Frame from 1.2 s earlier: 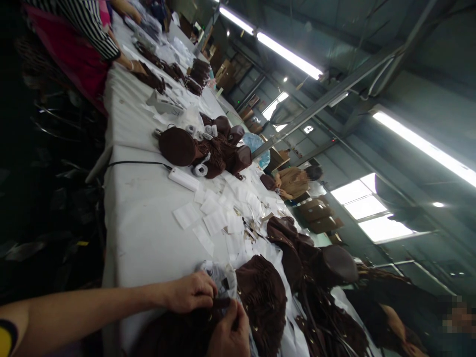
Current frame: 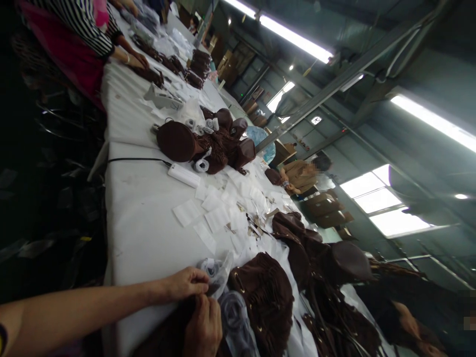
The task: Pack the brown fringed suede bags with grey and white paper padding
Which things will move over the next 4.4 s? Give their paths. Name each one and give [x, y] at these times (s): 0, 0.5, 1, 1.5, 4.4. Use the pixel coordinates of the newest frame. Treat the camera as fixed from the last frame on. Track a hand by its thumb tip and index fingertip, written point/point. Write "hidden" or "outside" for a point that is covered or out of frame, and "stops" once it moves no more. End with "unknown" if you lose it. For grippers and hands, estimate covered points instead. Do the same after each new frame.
grey paper-wrapped bag strap: [218, 284] [224, 300] [226, 316] [238, 346] [232, 281]
left hand: [211, 288]/[208, 293] [207, 306]/[208, 310] [208, 295]/[204, 305] [207, 296]/[200, 305] [234, 267]/[223, 278]
right hand: [201, 302]/[194, 298] [233, 301]/[224, 292] [238, 319]/[229, 307] outside/[258, 335] [251, 284]/[243, 286]

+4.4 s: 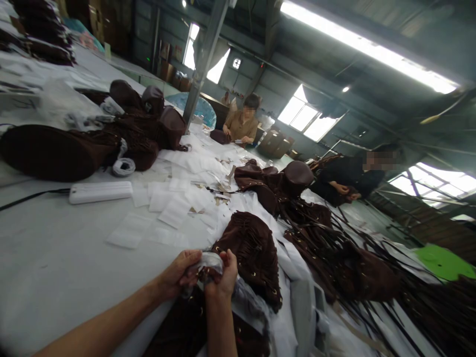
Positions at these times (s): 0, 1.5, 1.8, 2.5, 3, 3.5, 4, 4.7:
grey paper-wrapped bag strap: [209, 262] [220, 265] [221, 268] [209, 252] [208, 249] [209, 252] stops
left hand: [202, 250]/[198, 267] [217, 267]/[217, 263] [218, 273]/[216, 272] [208, 254]/[208, 262] [207, 251]/[206, 260] [209, 255]/[208, 257] [211, 260]/[212, 259] [213, 256]/[216, 259]
right hand: [229, 250]/[224, 256] [237, 255]/[232, 259] [238, 255]/[232, 257] [224, 251]/[222, 249] [210, 254]/[206, 254] [213, 253]/[209, 255] stops

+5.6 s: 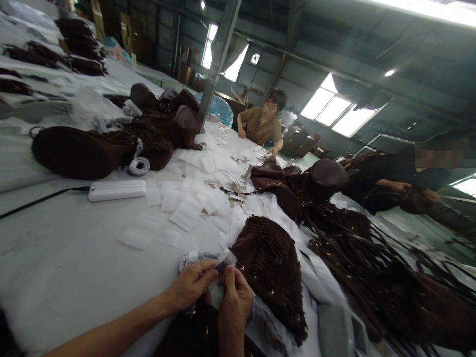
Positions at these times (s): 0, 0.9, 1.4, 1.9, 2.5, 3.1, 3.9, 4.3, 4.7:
grey paper-wrapped bag strap: [222, 263] [190, 286] [156, 345] outside outside outside outside outside outside
left hand: [221, 273]/[225, 276] [199, 275]/[199, 276] [171, 328]/[170, 329] outside outside outside outside outside outside
right hand: [228, 267]/[224, 280] [242, 300]/[239, 288] outside outside outside outside outside outside outside

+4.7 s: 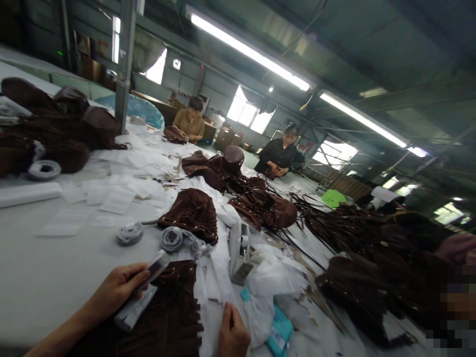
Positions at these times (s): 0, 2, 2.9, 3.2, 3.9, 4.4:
grey paper-wrapped bag strap: [155, 268] [161, 253] [158, 258] stops
left hand: [154, 272]/[151, 283] [157, 251]/[159, 268] [156, 257]/[153, 273] [158, 258]/[156, 274] stops
right hand: [228, 305]/[226, 301] [231, 219]/[226, 222] [221, 259]/[223, 265] [230, 260]/[226, 265] [223, 256]/[220, 258] [222, 255]/[220, 262]

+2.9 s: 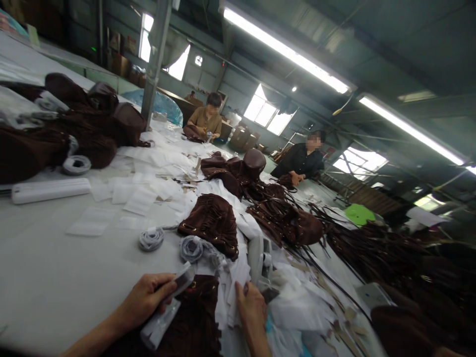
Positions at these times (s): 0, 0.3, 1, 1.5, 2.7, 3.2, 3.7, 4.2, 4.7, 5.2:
grey paper-wrapped bag strap: [181, 281] [182, 281] [184, 280] [184, 279] [181, 270] [174, 262] [177, 263] [180, 267] [180, 266] [183, 270]
small grey-white paper strip: [241, 276] [243, 283] [234, 279] [235, 279] [220, 274] [187, 271] [182, 269] [181, 273] stops
left hand: [180, 281]/[175, 297] [182, 282]/[177, 297] [182, 282]/[182, 293] [182, 281]/[179, 296] [179, 270]/[174, 286] [173, 261]/[170, 275] [176, 263]/[174, 278] [179, 269]/[176, 284] [178, 268]/[178, 266] [179, 268]/[175, 257]
right hand: [242, 282]/[243, 288] [252, 284]/[247, 288] [247, 281]/[243, 282] [246, 282]/[242, 286] [226, 282]/[219, 286] [190, 278]/[183, 281] [185, 267]/[180, 282] [181, 276]/[173, 283] [182, 269]/[177, 283] [186, 271]/[182, 289]

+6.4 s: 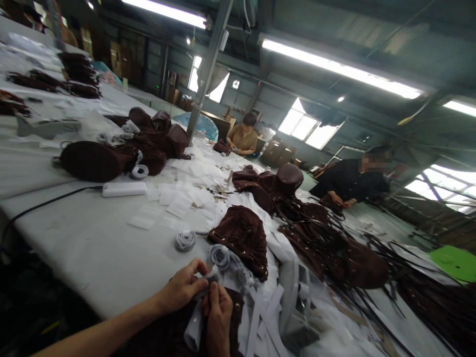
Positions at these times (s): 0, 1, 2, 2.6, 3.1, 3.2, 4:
grey paper-wrapped bag strap: [210, 277] [207, 277] [206, 281] [205, 278] [205, 276] [206, 276] [199, 274]
small grey-white paper strip: [208, 279] [207, 276] [201, 270] stops
left hand: [207, 279]/[204, 275] [210, 281]/[205, 291] [208, 276]/[203, 286] [207, 273]/[203, 282] [209, 275]/[205, 284] [209, 273]/[203, 283] [204, 277]/[200, 286]
right hand: [213, 281]/[207, 297] [212, 281]/[204, 299] [208, 284]/[204, 296] [203, 285]/[198, 284] [205, 285]/[203, 285] [206, 285]/[209, 282] [201, 270]/[198, 274]

